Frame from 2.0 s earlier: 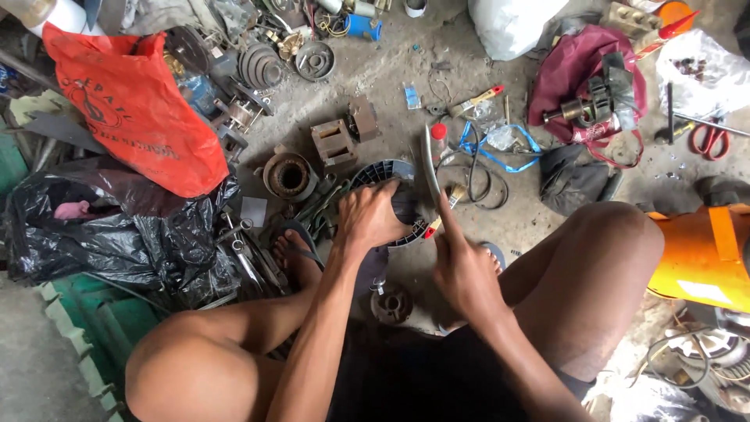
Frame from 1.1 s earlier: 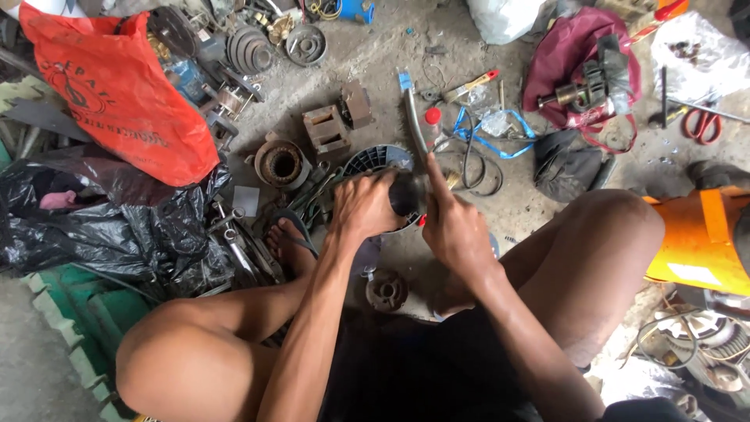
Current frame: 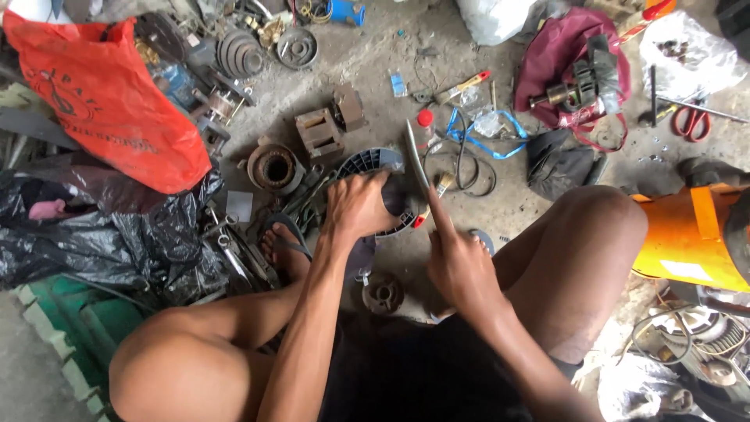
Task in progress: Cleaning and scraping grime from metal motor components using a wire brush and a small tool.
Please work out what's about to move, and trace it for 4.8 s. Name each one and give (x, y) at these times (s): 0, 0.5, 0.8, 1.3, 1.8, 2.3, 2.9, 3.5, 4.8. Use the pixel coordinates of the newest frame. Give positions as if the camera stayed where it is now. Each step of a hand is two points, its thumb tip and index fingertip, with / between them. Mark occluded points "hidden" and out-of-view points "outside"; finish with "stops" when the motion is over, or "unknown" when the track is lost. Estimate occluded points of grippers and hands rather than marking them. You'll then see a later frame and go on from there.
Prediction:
wire brush with curved metal head: (427, 188) (424, 193) (421, 172) (413, 157) (416, 155) (412, 144) (413, 135) (413, 159) (424, 185)
left hand: (392, 216)/(384, 181) (391, 216)/(382, 179) (391, 209)/(383, 172) (390, 207)/(381, 170) (391, 201)/(384, 168) (391, 199)/(383, 167) (392, 203)/(383, 172) (392, 204)/(385, 171) (396, 215)/(385, 179)
right hand: (434, 240)/(427, 195) (436, 239)/(429, 194) (433, 221)/(426, 174) (429, 213)/(419, 162) (427, 205)/(420, 157) (425, 196)/(418, 145) (424, 187)/(415, 141) (426, 211)/(417, 162) (431, 237)/(427, 192)

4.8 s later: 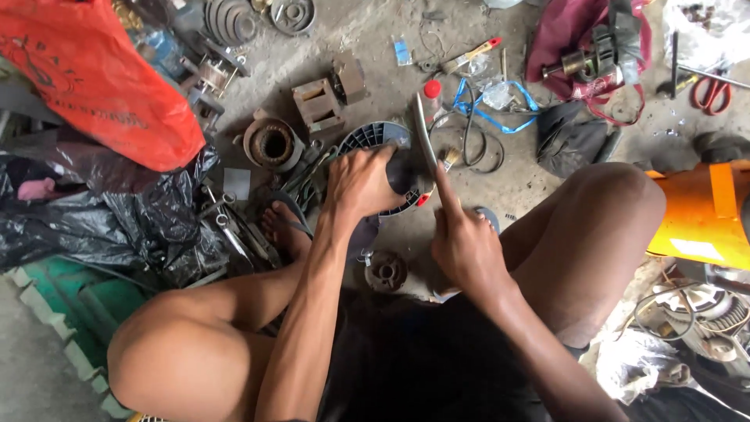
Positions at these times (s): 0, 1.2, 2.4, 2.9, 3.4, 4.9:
wire brush with curved metal head: (432, 162) (452, 116) (442, 98) (439, 96) (430, 96) (413, 189)
dark metal motor housing: (403, 172) (404, 162) (426, 131) (410, 144) (404, 154) (365, 156)
dark purple-grey cloth: (364, 234) (362, 226) (404, 186) (361, 211) (355, 219) hidden
left hand: (402, 193)/(389, 155) (402, 150)/(391, 133) (405, 113)/(393, 109) (407, 122)/(392, 116) (397, 154)/(400, 147) (332, 140)/(326, 142)
right hand: (440, 218)/(436, 169) (435, 148)/(457, 116) (436, 134)/(450, 96) (428, 130)/(441, 95) (427, 136)/(436, 100) (430, 249)/(425, 200)

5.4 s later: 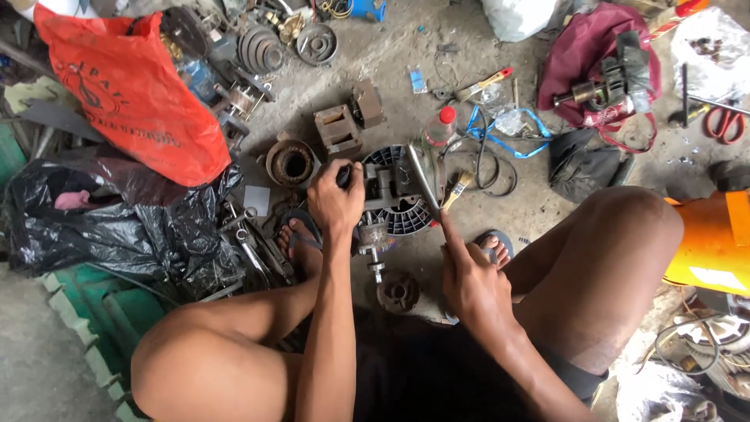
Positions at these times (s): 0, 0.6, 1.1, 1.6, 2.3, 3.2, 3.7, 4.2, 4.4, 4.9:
wire brush with curved metal head: (435, 207) (431, 199) (445, 187) (445, 202) (437, 180) (454, 205) (418, 202) (434, 195) (409, 149) (428, 158)
right hand: (447, 256)/(443, 218) (442, 245)/(439, 207) (452, 231)/(450, 195) (454, 241)/(449, 205) (448, 210)/(439, 178) (472, 242)/(464, 211) (434, 243)/(424, 213) (454, 234)/(445, 200) (422, 174)/(412, 145) (439, 194)/(433, 160)

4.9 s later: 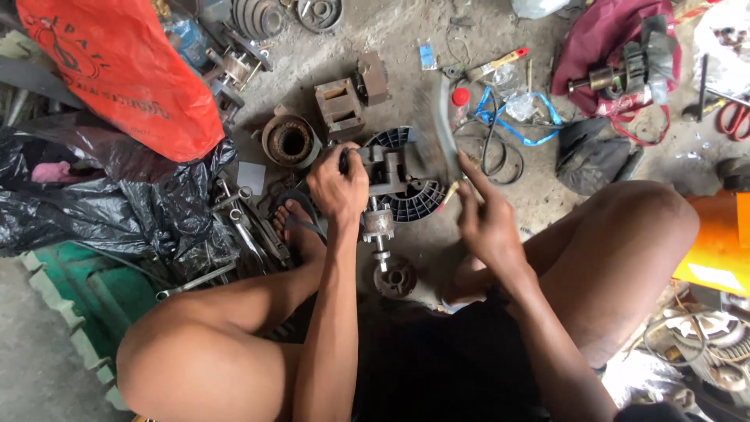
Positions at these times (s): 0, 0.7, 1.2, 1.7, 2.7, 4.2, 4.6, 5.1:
wire brush with curved metal head: (449, 150) (421, 181) (415, 174) (415, 169) (420, 162) (419, 146) (419, 131) (418, 134)
left hand: (354, 154)/(362, 150) (346, 163)/(354, 156) (345, 167)/(353, 160) (346, 163)/(356, 157) (351, 163)/(362, 154) (361, 158)/(366, 151) (363, 152)/(367, 149) (362, 150)/(369, 148)
right hand: (458, 190)/(454, 153) (438, 224)/(435, 183) (426, 216)/(420, 181) (427, 214)/(418, 175) (430, 206)/(423, 163) (426, 189)/(419, 150) (427, 175)/(421, 134) (428, 177)/(421, 137)

